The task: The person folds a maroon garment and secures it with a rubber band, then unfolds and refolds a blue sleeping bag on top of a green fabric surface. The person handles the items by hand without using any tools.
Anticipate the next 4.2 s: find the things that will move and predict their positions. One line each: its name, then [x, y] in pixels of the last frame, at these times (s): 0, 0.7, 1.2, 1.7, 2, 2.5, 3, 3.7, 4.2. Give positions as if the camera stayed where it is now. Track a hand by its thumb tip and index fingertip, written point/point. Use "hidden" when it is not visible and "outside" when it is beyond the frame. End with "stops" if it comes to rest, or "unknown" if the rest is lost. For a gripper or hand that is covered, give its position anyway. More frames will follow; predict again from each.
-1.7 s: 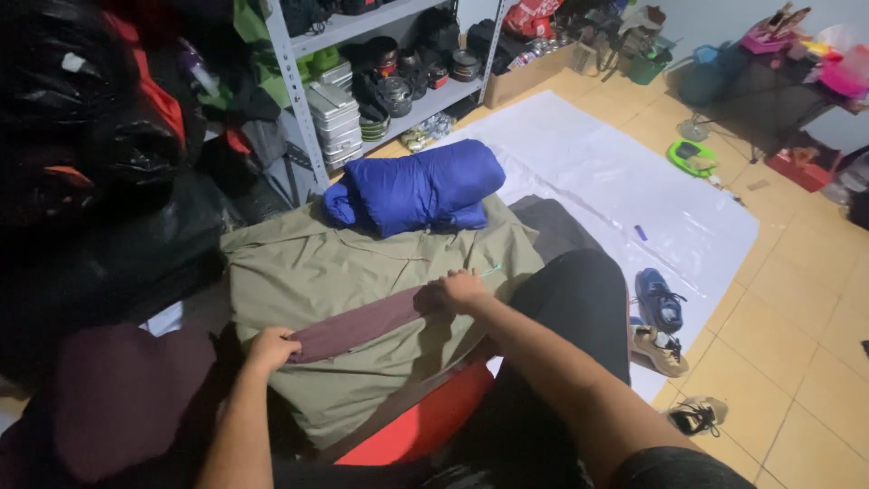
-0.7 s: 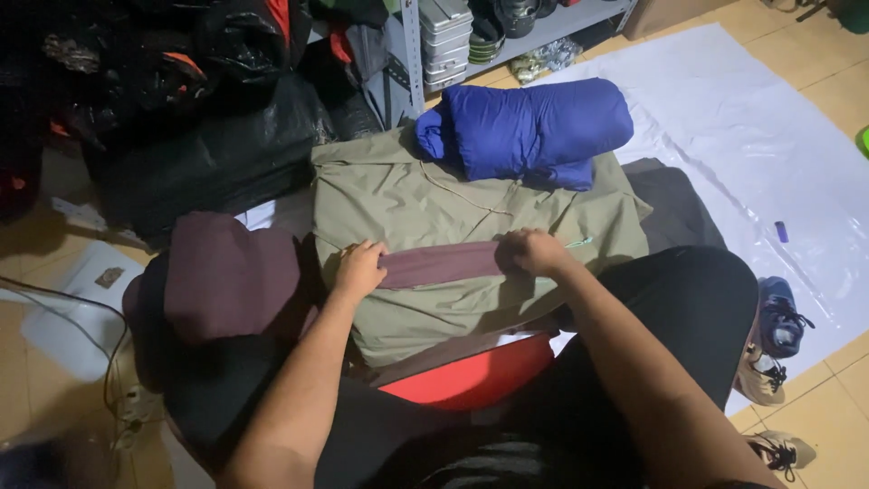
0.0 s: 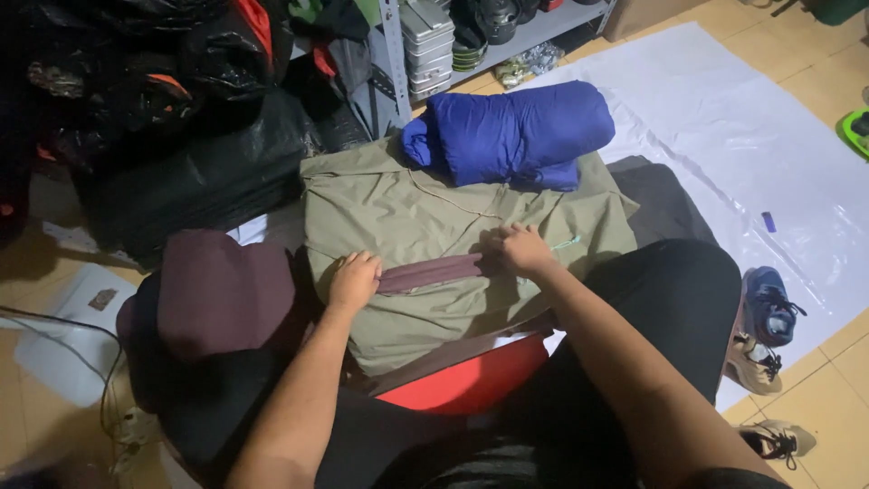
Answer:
maroon fabric pouch with teal drawstring: [433, 272] [432, 265] [439, 265] [435, 269] [450, 266] [444, 265] [447, 262] [472, 250] [476, 251]
left hand: [375, 279]/[374, 275] [375, 275]/[382, 266] [390, 282]/[384, 279] [388, 284]/[375, 273] [386, 288]/[378, 276] [380, 283]/[372, 273] [383, 282]/[376, 274] [437, 263]/[441, 250] [432, 274]/[438, 257]
right hand: [502, 253]/[503, 252] [502, 257]/[500, 251] [481, 256]/[494, 250] [504, 245]/[503, 235] [406, 318]/[413, 286] [462, 287]/[489, 252] [433, 306]/[438, 276] [424, 316]/[430, 294] [453, 310]/[455, 309]

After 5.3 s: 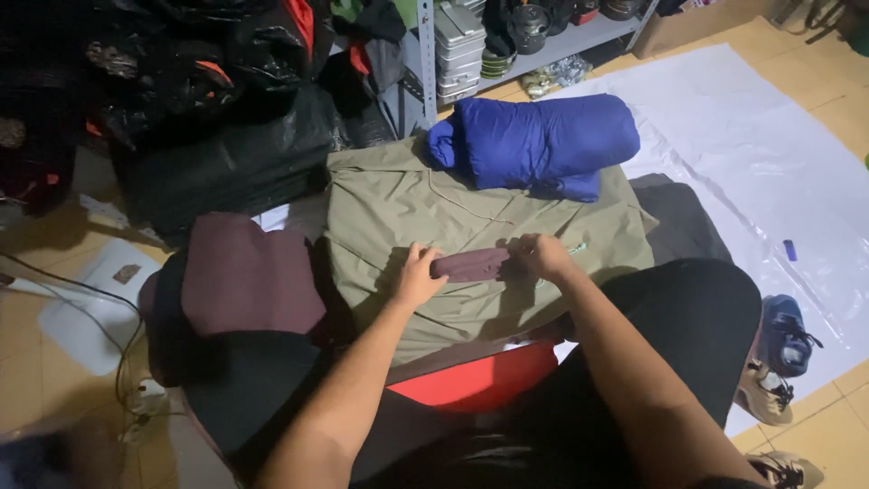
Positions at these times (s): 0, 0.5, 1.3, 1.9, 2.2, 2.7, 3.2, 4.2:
maroon fabric pouch with teal drawstring: [478, 265] [486, 270] [473, 269] [482, 250] [473, 241] [443, 241] [450, 242] [461, 255]
left hand: [445, 279]/[441, 258] [451, 280]/[452, 269] [445, 283]/[445, 269] [455, 266]/[467, 267] [453, 270]/[471, 248] [449, 252]/[455, 244] [435, 244]/[430, 248] [468, 272]/[461, 251]
right hand: [521, 253]/[518, 250] [527, 251]/[528, 240] [498, 268]/[504, 256] [503, 247]/[498, 236] [494, 244]/[495, 228] [458, 258]/[449, 251] [465, 258]/[464, 247] [469, 238]/[467, 235]

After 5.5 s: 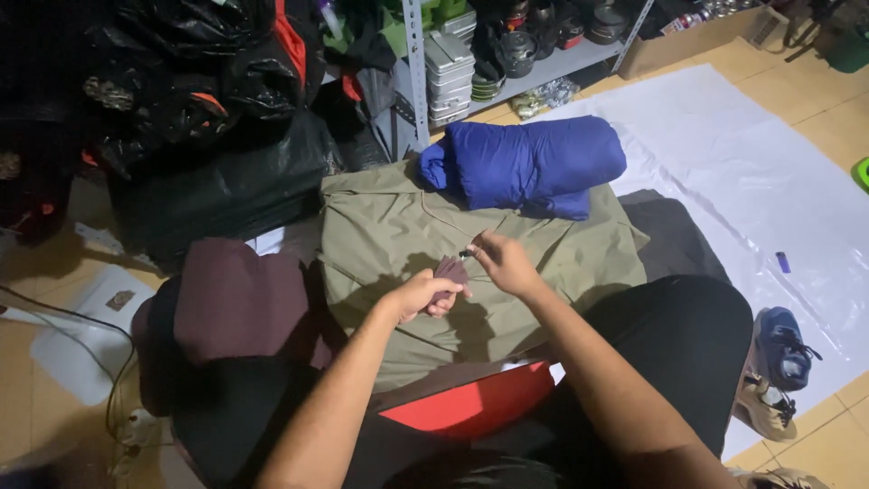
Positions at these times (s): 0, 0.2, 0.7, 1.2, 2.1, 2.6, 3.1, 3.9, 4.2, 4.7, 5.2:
maroon fabric pouch with teal drawstring: [448, 277] [445, 283] [454, 298] [458, 313] [465, 292] [464, 285] [504, 251] [457, 282] [458, 283] [462, 297] [438, 256]
left hand: [465, 284]/[448, 301] [462, 284]/[467, 297] [453, 323]/[483, 312] [466, 311]/[477, 305] [465, 303]/[456, 316] [474, 315]/[466, 307] [463, 318]/[456, 288] [464, 294]/[451, 290] [473, 296]/[453, 290] [470, 302]/[453, 306] [451, 257]/[449, 271]
right hand: [474, 250]/[475, 252] [480, 266]/[467, 238] [466, 297]/[465, 286] [472, 306]/[467, 294] [471, 311]/[461, 287] [470, 292]/[461, 279] [524, 247]/[525, 230] [464, 284]/[467, 289] [468, 285]/[475, 291] [479, 295]/[483, 295] [462, 260]/[462, 260]

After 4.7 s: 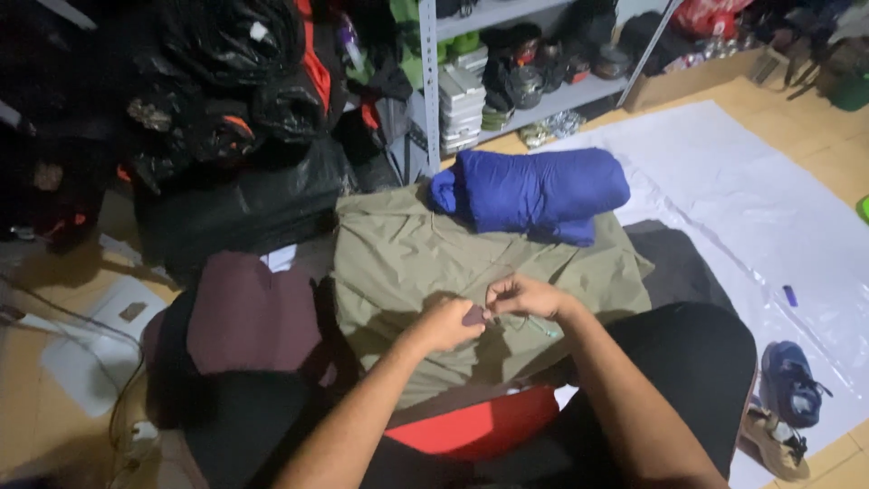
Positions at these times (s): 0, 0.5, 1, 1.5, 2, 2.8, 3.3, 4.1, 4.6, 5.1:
maroon fabric pouch with teal drawstring: [472, 315] [450, 275] [450, 283] [459, 299] [476, 296] [445, 270] [458, 286] [484, 297] [474, 271] [455, 271]
left hand: [480, 320]/[463, 323] [462, 276]/[460, 290] [449, 291]/[445, 282] [456, 307]/[450, 306] [482, 311]/[476, 303] [454, 269]/[443, 274] [448, 298]/[451, 281] [476, 303]/[474, 286] [473, 279]/[466, 264] [455, 282]/[451, 258]
right hand: [489, 313]/[493, 314] [472, 279]/[473, 279] [468, 307]/[469, 302] [467, 307]/[467, 307] [470, 280]/[473, 282] [459, 294]/[458, 292] [466, 307]/[464, 304] [481, 283]/[485, 284] [474, 272]/[480, 282] [457, 298]/[455, 296]

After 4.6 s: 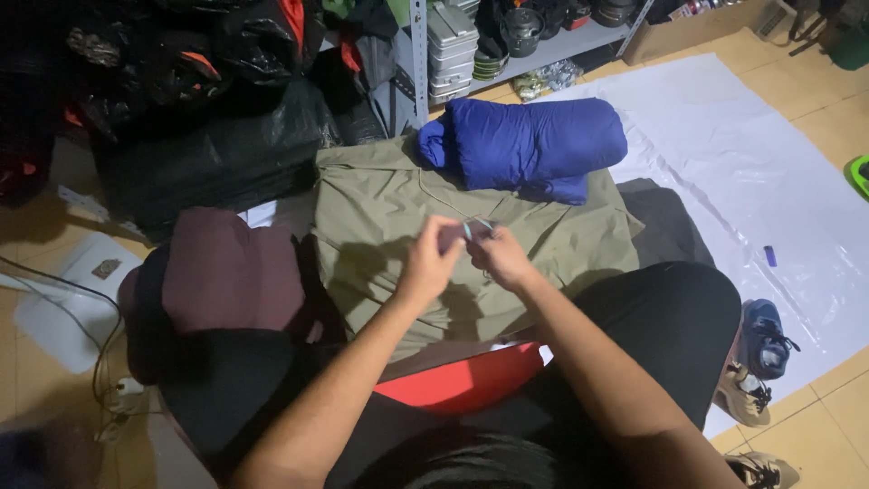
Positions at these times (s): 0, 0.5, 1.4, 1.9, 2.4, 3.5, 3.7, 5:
maroon fabric pouch with teal drawstring: [463, 235] [443, 235] [449, 242] [466, 252] [464, 216] [453, 228] [460, 230] [448, 235]
left hand: [462, 244]/[454, 228] [443, 247]/[438, 221] [447, 250]/[441, 237] [468, 271]/[470, 242] [458, 229]/[436, 220] [462, 248]/[447, 225] [458, 233]/[447, 225] [450, 255]/[456, 229]
right hand: [463, 236]/[469, 246] [445, 263]/[443, 261] [473, 237]/[477, 241] [473, 256]/[481, 259] [471, 228]/[477, 233] [462, 227]/[470, 223] [460, 232]/[461, 224] [459, 237]/[463, 231]

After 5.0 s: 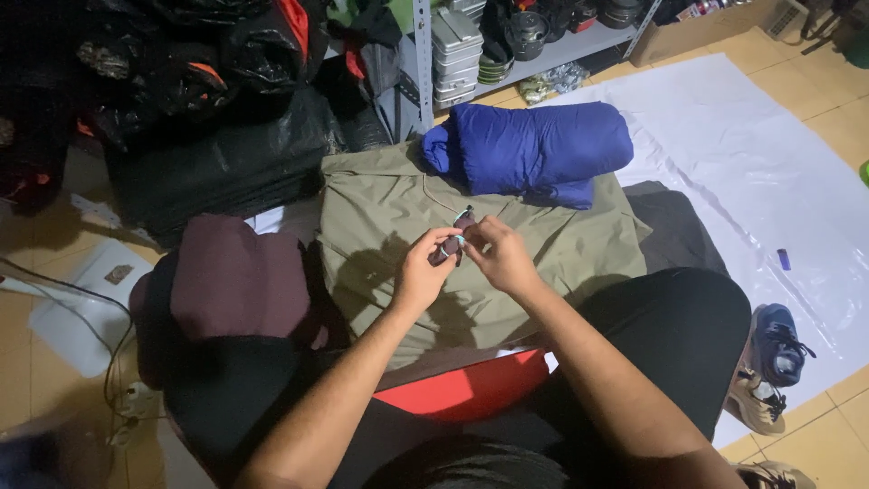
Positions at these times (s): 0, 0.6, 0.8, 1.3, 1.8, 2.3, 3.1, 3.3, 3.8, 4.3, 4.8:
maroon fabric pouch with teal drawstring: [452, 242] [453, 230] [452, 233] [466, 236] [462, 236] [469, 258] [810, 279] [758, 308] [671, 328] [653, 331] [630, 328]
left hand: [455, 262]/[460, 236] [456, 249]/[456, 220] [455, 251]/[453, 220] [466, 256]/[463, 224] [450, 253]/[449, 223] [463, 266]/[461, 237] [560, 325]/[570, 266] [540, 306]/[564, 257] [543, 316]/[551, 269] [525, 305]/[535, 287] [518, 315]/[524, 296]
right hand: [464, 244]/[468, 238] [467, 231]/[471, 224] [465, 234]/[470, 227] [482, 232]/[485, 223] [477, 249]/[477, 224] [481, 278]/[472, 232] [799, 280]/[819, 273] [755, 318]/[760, 311] [670, 342]/[677, 336] [659, 341]/[659, 334] [637, 329]/[643, 327]

